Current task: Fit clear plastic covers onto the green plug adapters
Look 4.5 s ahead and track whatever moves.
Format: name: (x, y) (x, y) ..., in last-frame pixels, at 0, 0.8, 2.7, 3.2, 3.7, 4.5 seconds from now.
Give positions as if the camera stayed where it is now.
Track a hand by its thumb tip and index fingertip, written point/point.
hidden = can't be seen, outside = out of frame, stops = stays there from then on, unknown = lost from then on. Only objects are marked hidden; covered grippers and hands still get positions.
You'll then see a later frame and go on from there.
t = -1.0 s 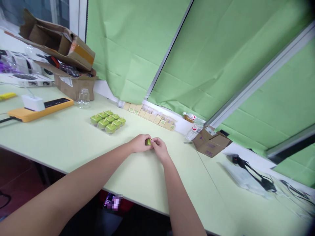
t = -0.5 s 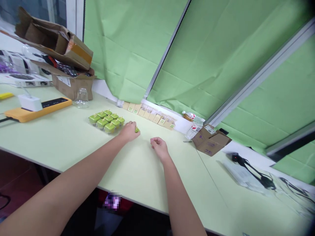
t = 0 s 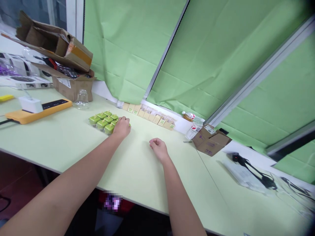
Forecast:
green plug adapter: (132, 128) (126, 124) stops
left hand: (130, 126)/(129, 124) (143, 134)/(138, 126) unknown

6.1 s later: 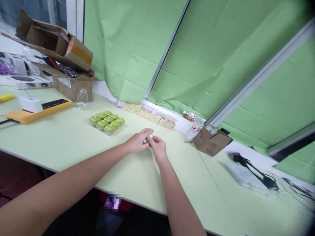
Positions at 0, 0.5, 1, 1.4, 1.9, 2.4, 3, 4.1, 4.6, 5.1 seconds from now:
green plug adapter: (146, 140) (146, 138) (149, 137) (150, 137) (147, 138) (144, 132) (141, 133) (145, 129) (148, 139) (151, 138)
small white pad: (151, 136) (150, 136) (152, 137) (152, 138) (152, 138) (163, 138) (163, 141) (161, 140) hidden hidden
left hand: (148, 141)/(156, 132) (147, 141)/(156, 135) (147, 142)/(157, 136) (146, 142)/(155, 138) (148, 144)/(154, 137) (149, 137)/(148, 130) (146, 136)/(146, 130) (146, 133)/(148, 124) (147, 140)/(156, 133) (147, 137)/(150, 139)
right hand: (148, 136)/(148, 137) (148, 138)/(150, 137) (149, 138)/(151, 138) (149, 138)/(151, 137) (150, 139)/(150, 139) (160, 138)/(162, 138) (161, 142)/(163, 139) (159, 143)/(160, 140) (152, 137)/(150, 137) (152, 137)/(152, 137)

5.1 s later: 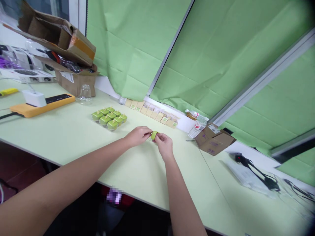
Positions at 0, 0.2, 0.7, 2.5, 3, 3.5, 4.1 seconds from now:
green plug adapter: (154, 136) (153, 136) (152, 138) hidden (143, 133) (143, 130) (146, 134)
left hand: (150, 135)/(153, 136) (149, 135)/(152, 138) (151, 143)/(158, 132) unknown
right hand: (155, 135)/(154, 135) (154, 136)/(153, 136) (154, 139)/(153, 140) (154, 133)/(152, 130) (155, 132)/(155, 132) (154, 132)/(153, 131) (149, 134)/(146, 134)

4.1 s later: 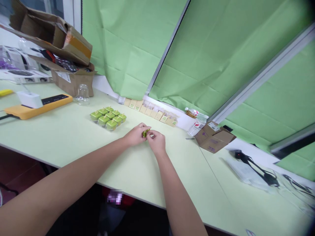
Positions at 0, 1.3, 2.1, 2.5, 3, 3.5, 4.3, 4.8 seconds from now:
green plug adapter: (145, 134) (149, 130) (150, 131) (151, 128) (145, 125) stops
left hand: (146, 138)/(152, 129) (147, 131)/(148, 131) (146, 129)/(147, 129) (148, 127)/(149, 127) (145, 124)/(144, 125) (147, 126)/(146, 129) (147, 125)/(146, 128) (147, 123)/(145, 126)
right hand: (149, 134)/(146, 134) (152, 130)/(150, 128) (145, 132)/(149, 125) (149, 130)/(153, 122) (159, 137)/(159, 135) (156, 132)/(155, 129) (153, 132)/(154, 127) (150, 131)/(153, 126)

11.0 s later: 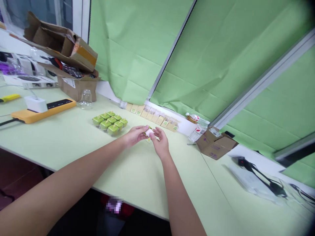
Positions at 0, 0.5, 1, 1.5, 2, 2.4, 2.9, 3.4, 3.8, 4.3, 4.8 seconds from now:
green plug adapter: (124, 121) (124, 121) (124, 121) (124, 121) (124, 121) (124, 121) (124, 121) (124, 121) (122, 122) (150, 145) (150, 140)
green plug adapter: (150, 130) (152, 136) (154, 144) (159, 136) (156, 139) (153, 143) (157, 142) (185, 149) stops
small white pad: (149, 132) (148, 138) (149, 147) hidden hidden hidden (143, 140) (142, 137) (144, 138) stops
clear plastic cover: hidden hidden hidden (149, 140) (151, 143) (151, 145) (155, 145) (184, 152) stops
left hand: (147, 126)/(149, 129) (151, 131)/(150, 135) (155, 142)/(152, 135) (149, 145)/(150, 134) (151, 147)/(152, 138) (151, 148)/(153, 140) (146, 142)/(147, 139) (143, 138)/(146, 134) (131, 127)/(130, 124) (149, 141)/(153, 139) (151, 146)/(150, 134)
right hand: (152, 135)/(156, 129) (154, 133)/(151, 134) (151, 137)/(151, 139) (163, 133)/(161, 135) (159, 136)/(158, 139) (156, 138)/(156, 141) (155, 143)/(156, 140) (183, 151)/(187, 144) (159, 142)/(159, 132) (150, 140)/(150, 138) (152, 137)/(152, 137)

